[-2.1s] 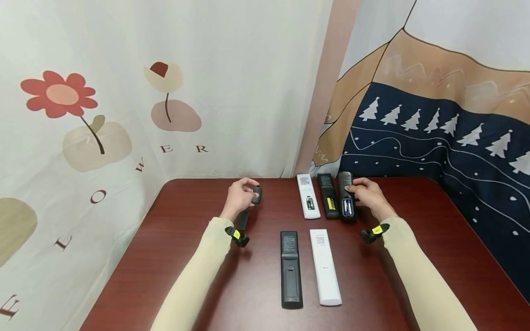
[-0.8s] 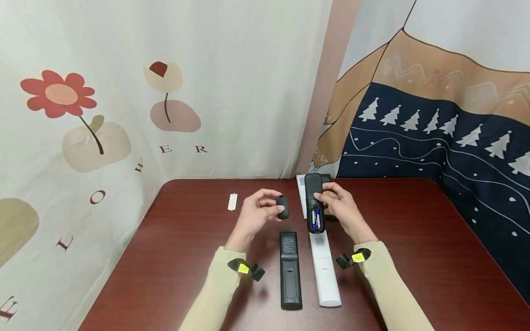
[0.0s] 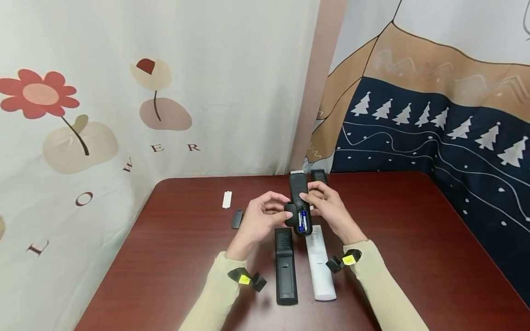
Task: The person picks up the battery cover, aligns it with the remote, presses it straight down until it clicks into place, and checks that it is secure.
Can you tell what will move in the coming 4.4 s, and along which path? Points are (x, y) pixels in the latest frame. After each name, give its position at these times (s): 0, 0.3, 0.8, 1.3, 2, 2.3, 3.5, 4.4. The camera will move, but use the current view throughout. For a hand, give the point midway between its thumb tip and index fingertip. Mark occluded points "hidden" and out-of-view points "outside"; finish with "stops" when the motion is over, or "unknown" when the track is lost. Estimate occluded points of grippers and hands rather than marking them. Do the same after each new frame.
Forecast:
rounded black battery cover: (291, 214) (294, 217) (299, 219) stops
left hand: (283, 208) (286, 210) (291, 217) (293, 220) (294, 216) (290, 211) stops

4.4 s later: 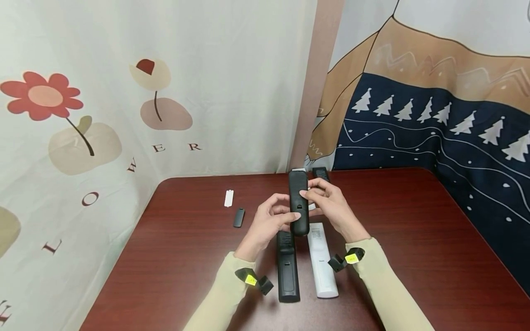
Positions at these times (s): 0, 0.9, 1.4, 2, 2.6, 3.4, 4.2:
rounded black remote: (299, 203) (302, 204) (306, 206) (323, 220) (341, 237) (353, 255) (352, 258)
rounded black battery cover: (301, 218) (303, 219) (307, 221) (324, 234) (343, 252) (357, 271) (356, 273)
left hand: (289, 207) (292, 210) (295, 209) (312, 222) (329, 236) (345, 257) (343, 262)
right hand: (296, 189) (298, 190) (303, 193) (320, 205) (336, 223) (348, 241) (349, 247)

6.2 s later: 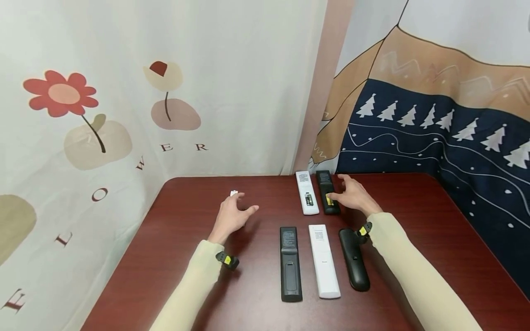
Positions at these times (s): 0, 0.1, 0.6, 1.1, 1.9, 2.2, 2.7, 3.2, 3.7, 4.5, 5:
rectangular black remote: (328, 192) (328, 192) (327, 192) (326, 192) (326, 192) (328, 190) (327, 187) (326, 192) (318, 200) (307, 206) (302, 208)
rectangular black battery cover: (243, 215) (243, 215) (244, 214) (245, 218) (245, 219) (246, 218) (252, 213) (263, 211) (281, 215) (297, 222) (302, 226)
left hand: (243, 200) (240, 202) (238, 210) (238, 214) (238, 215) (239, 212) (246, 206) (258, 204) (274, 208) (290, 215) (294, 220)
right hand: (328, 185) (326, 184) (320, 186) (319, 188) (324, 184) (324, 180) (324, 176) (323, 180) (315, 188) (304, 194) (298, 198)

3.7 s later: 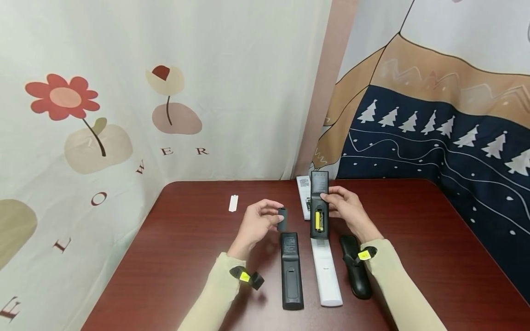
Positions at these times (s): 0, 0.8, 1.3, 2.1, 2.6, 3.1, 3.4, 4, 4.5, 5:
rectangular black remote: (320, 205) (309, 211) (304, 214) (303, 213) (303, 213) (303, 213) (302, 215) (304, 213) (303, 214) (298, 217)
rectangular black battery cover: (282, 220) (299, 227) (304, 232) (304, 232) (304, 230) (304, 230) (303, 231) (305, 231) (304, 232) (299, 235)
left hand: (275, 213) (291, 220) (296, 225) (298, 228) (294, 223) (294, 220) (294, 221) (294, 223) (293, 222) (288, 222)
right hand: (317, 193) (305, 199) (300, 203) (300, 202) (300, 202) (299, 202) (299, 202) (301, 201) (301, 202) (296, 206)

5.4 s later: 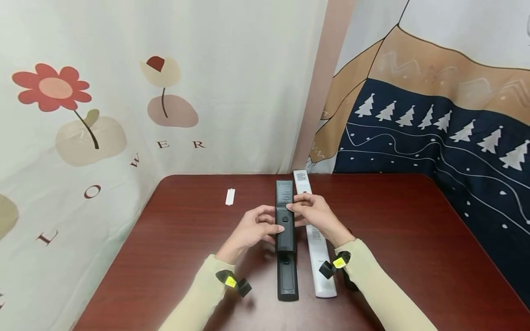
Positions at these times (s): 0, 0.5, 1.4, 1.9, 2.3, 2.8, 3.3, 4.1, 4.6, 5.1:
rectangular black remote: (285, 217) (267, 225) (252, 251) (254, 255) stops
rectangular black battery cover: (285, 233) (268, 241) (251, 266) (253, 270) stops
left hand: (275, 220) (256, 230) (240, 254) (240, 256) (241, 255) (234, 228) (226, 203) (222, 189) (222, 193) (222, 193)
right hand: (282, 204) (264, 214) (251, 241) (252, 245) (253, 239) (258, 213) (276, 190) (290, 182) (295, 189) (297, 187)

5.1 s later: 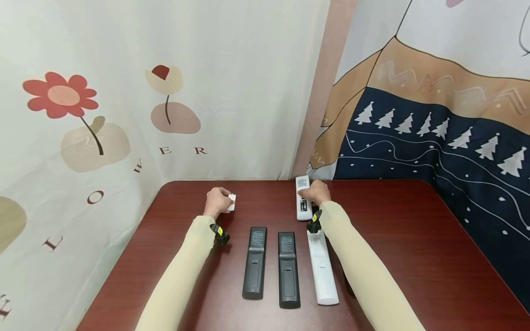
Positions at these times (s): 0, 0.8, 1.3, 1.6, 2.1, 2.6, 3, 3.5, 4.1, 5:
white battery cover: (232, 202) (235, 202) (243, 201) (250, 202) (261, 203) (275, 206) (282, 208) (289, 215) (298, 222) (298, 224)
left hand: (224, 199) (227, 198) (235, 197) (242, 197) (252, 197) (267, 200) (274, 203) (280, 209) (289, 217) (292, 221)

